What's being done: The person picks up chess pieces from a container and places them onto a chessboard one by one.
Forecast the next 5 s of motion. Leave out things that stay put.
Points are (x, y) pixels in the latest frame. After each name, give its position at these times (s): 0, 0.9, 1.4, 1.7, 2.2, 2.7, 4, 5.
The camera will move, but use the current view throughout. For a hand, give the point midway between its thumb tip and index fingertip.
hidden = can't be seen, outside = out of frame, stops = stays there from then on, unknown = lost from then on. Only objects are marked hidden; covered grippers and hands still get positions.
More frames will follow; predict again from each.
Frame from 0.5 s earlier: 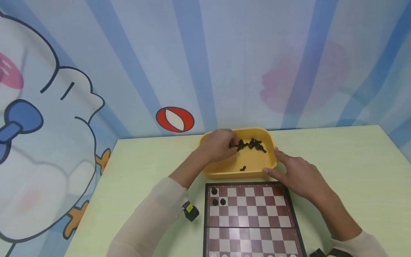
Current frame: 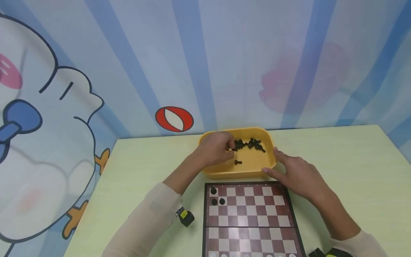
tall black chess piece: (231, 150) (230, 156) (228, 160) (226, 163) (224, 167) (222, 172) (221, 190) (222, 192)
left hand: (230, 150) (226, 155) (223, 157) (221, 159) (219, 164) (218, 168) (217, 184) (219, 187)

